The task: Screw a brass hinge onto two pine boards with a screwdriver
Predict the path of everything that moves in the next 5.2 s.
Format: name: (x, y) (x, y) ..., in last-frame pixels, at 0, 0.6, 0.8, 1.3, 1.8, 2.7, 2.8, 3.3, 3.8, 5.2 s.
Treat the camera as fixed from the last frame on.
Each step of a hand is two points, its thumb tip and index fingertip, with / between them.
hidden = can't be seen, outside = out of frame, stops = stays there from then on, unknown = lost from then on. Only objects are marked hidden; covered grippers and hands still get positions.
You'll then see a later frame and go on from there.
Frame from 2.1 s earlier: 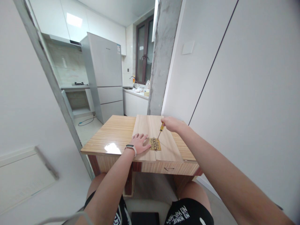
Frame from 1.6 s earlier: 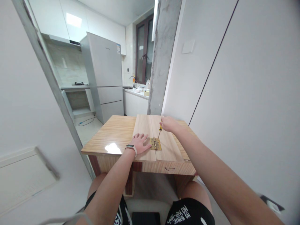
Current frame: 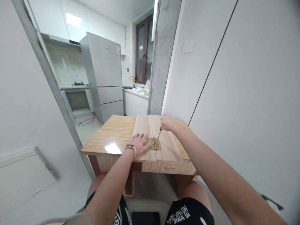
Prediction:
yellow and black screwdriver: (160, 129) (160, 130) (163, 129) (175, 135) (177, 139) (178, 140) (178, 140) (178, 140) (169, 132) (154, 128)
small screw: hidden hidden (146, 138) hidden hidden (150, 137) (152, 133) (153, 139) stops
left hand: (151, 145)/(149, 135) (151, 145)/(149, 135) (150, 143)/(147, 137) (147, 142)/(149, 140) (147, 141)/(149, 141) (150, 136)/(151, 137) (151, 136)/(153, 135) (152, 140)/(155, 140) stops
right hand: (162, 124)/(163, 124) (161, 125)/(162, 124) (164, 125)/(164, 124) (177, 130)/(178, 132) (177, 135)/(179, 137) unknown

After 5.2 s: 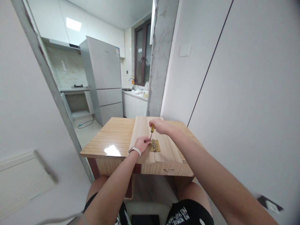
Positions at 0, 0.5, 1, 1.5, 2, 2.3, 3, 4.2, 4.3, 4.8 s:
left hand: (150, 142)/(151, 142) (150, 142)/(152, 142) (150, 142)/(151, 142) (151, 142)/(151, 143) (151, 141)/(152, 143) (151, 141)/(152, 143) (151, 141)/(152, 143) (154, 151)/(151, 139) stops
right hand: (156, 128)/(151, 128) (155, 129)/(150, 128) (155, 129)/(151, 129) (149, 127)/(151, 126) (151, 124)/(150, 125) (150, 124)/(151, 123) (150, 124)/(152, 123) (154, 125)/(151, 125) (155, 125)/(152, 125) (150, 124)/(152, 126)

